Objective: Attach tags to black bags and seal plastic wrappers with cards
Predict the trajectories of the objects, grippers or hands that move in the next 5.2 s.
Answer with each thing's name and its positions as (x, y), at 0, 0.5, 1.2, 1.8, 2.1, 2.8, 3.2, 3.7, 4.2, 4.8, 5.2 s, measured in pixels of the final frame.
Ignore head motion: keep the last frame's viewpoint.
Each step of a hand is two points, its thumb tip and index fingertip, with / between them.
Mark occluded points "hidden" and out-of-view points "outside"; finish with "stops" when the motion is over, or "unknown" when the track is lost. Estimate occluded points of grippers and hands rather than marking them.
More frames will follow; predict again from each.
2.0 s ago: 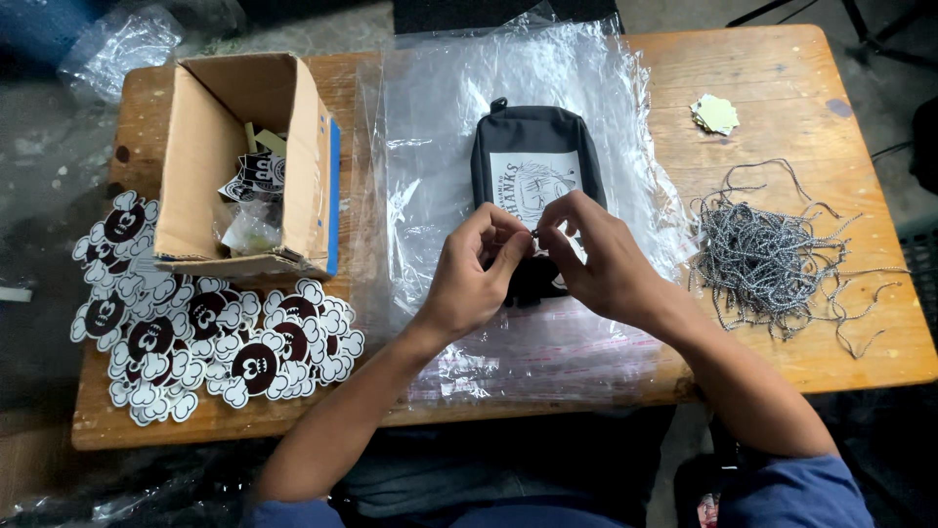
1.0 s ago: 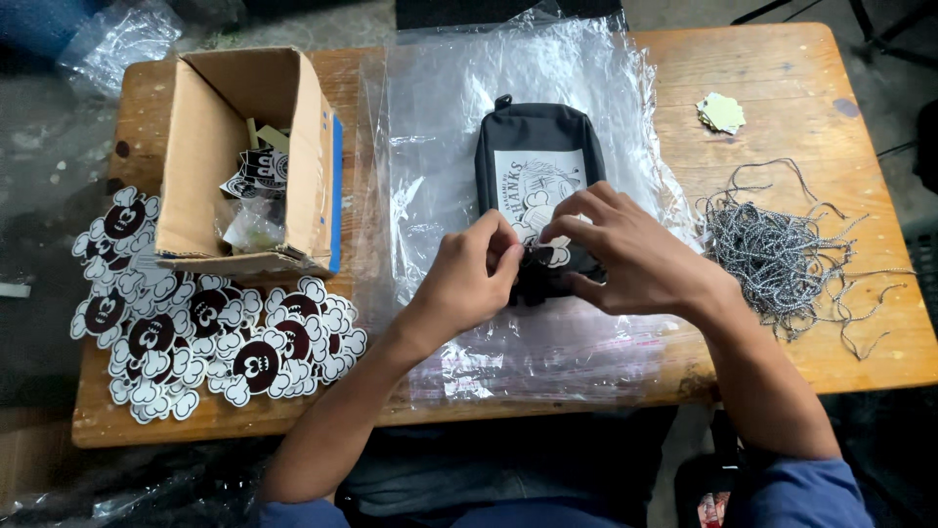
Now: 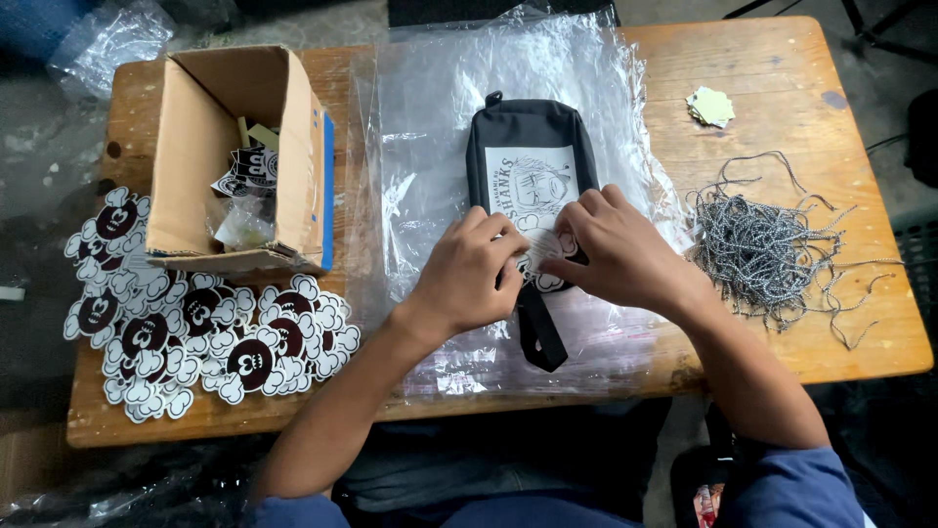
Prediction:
black pouch with THANKS label: (531, 194) (531, 194) (530, 206) (627, 285) (637, 316) (652, 362) (609, 305) (561, 187) (552, 177) (561, 176) (576, 188)
skull and crossbones tag: (542, 255) (522, 230) (527, 216) (640, 304) (651, 323) (666, 365) (612, 303) (553, 176) (549, 177) (549, 176) (564, 190)
black-and-white string: (525, 267) (526, 271) (529, 277) (650, 372) (664, 385) (697, 443) (614, 367) (563, 231) (553, 228) (556, 237) (559, 242)
clear plastic wrapper: (507, 201) (507, 201) (507, 201) (507, 201) (507, 201) (510, 200) (520, 211) (529, 212) (519, 209) (522, 207) (527, 214)
left hand: (508, 265)/(524, 254) (522, 241)/(527, 225) (519, 216)/(486, 204) (518, 269)/(502, 280) (492, 311)/(489, 287) (532, 280)/(521, 285) (569, 299)/(561, 297) (573, 342)/(571, 339) (450, 365)/(441, 319) (431, 357)/(428, 357) (431, 360)/(426, 339)
right hand: (545, 270)/(563, 232) (529, 221)/(544, 165) (601, 222)/(615, 213) (689, 345)/(709, 301) (695, 358)/(705, 338) (725, 402)/(724, 372) (650, 339)/(653, 316) (605, 191)/(585, 225) (562, 250)/(585, 250) (568, 271)/(615, 264) (558, 304)/(619, 261)

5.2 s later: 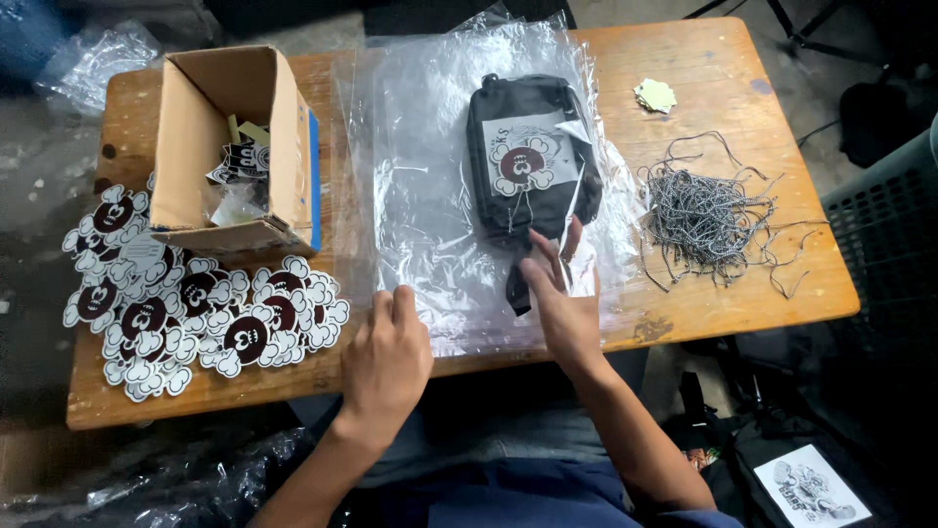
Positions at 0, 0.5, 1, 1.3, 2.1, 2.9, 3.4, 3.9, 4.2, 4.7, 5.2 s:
clear plastic wrapper: (491, 188) (492, 186) (495, 183) (508, 174) (509, 173) (499, 183) (500, 182) (495, 178) (496, 184) (501, 180) (496, 140)
small yellow-backed sticker card: hidden hidden hidden (666, 81) (689, 77) (633, 258) hidden hidden hidden hidden hidden
left hand: (410, 322)/(405, 302) (426, 348)/(396, 310) (522, 235)/(523, 192) (531, 223)/(529, 187) (537, 292)/(537, 262) (494, 291)/(496, 281) (533, 252)/(522, 251) (516, 314)/(517, 263) (427, 335)/(437, 301) (408, 322)/(409, 318) (398, 219)/(391, 221)
right hand: (523, 268)/(576, 228) (535, 342)/(566, 297) (532, 236)/(537, 184) (636, 124)/(640, 110) (701, 77)/(700, 78) (643, 281)/(643, 252) (514, 262)/(514, 205) (491, 225)/(530, 175) (597, 349)/(599, 328) (624, 304)/(616, 298) (627, 190)/(618, 196)

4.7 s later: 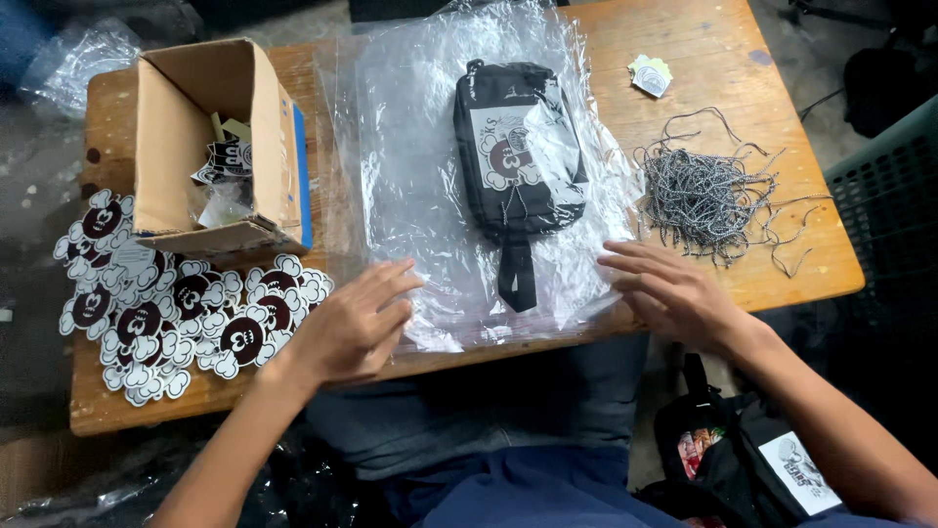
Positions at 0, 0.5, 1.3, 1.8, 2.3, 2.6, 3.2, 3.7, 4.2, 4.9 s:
black pouch with THANKS label: (519, 150) (519, 154) (517, 153) (522, 122) (398, 356) outside outside outside stops
clear plastic wrapper: (490, 173) (483, 132) (482, 138) (493, 116) (382, 353) outside outside outside stops
black pouch with cartoon label: (797, 469) (797, 469) (797, 469) (797, 469) (797, 469) (797, 469) (797, 469) (797, 469) (797, 469) (875, 500)
left hand: (401, 321)/(402, 318) (385, 218)/(379, 220) (446, 251)/(486, 217) (447, 184)/(446, 128) (279, 409)/(208, 387) outside outside outside/(309, 507) (709, 463)/(717, 453) (858, 480)/(863, 462)
right hand: (620, 295)/(611, 290) (619, 178)/(611, 184) (605, 165)/(620, 157) (526, 168)/(525, 132) (506, 301)/(484, 302) (292, 492)/(259, 465) outside (348, 478)/(354, 469) (747, 458)/(752, 451) outside

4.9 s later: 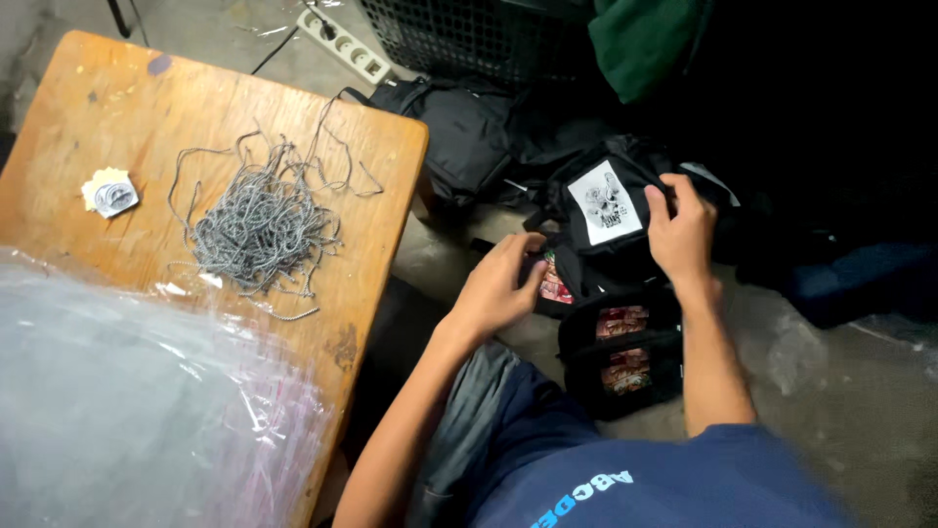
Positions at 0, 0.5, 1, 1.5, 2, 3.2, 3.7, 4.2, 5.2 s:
black pouch with cartoon label: (608, 210) (307, 383) outside (80, 436) stops
black-and-white string: hidden hidden hidden hidden (136, 212) (103, 342) hidden hidden hidden
left hand: (545, 266)/(543, 240) (178, 383)/(159, 382) outside outside outside outside outside outside outside
right hand: (649, 188)/(659, 181) (238, 256)/(237, 261) outside (21, 321)/(30, 315) (156, 199)/(162, 197) (62, 328)/(37, 326) outside outside outside

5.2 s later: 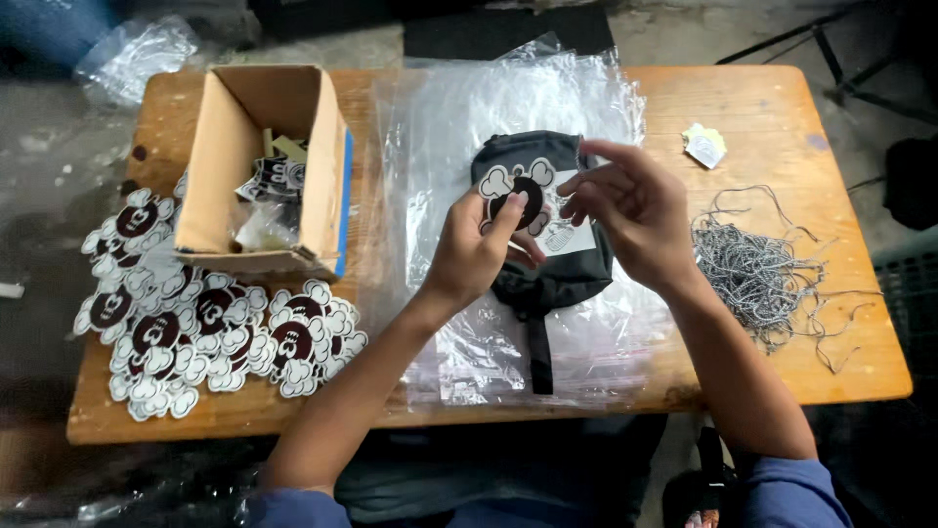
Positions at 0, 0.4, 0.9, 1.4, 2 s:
black-and-white string: hidden (561, 211) (537, 225) (530, 213) (549, 211)
skull and crossbones tag: (517, 201) (516, 227) (514, 236) (520, 237) (533, 237)
left hand: (522, 188)/(531, 200) (522, 221)/(532, 235) (526, 234)/(541, 217) (521, 236)/(536, 215) (516, 244)/(543, 219)
right hand: (580, 192)/(579, 148) (561, 216)/(559, 212) (546, 237)/(546, 238) (544, 243)/(555, 208) (573, 213)/(563, 203)

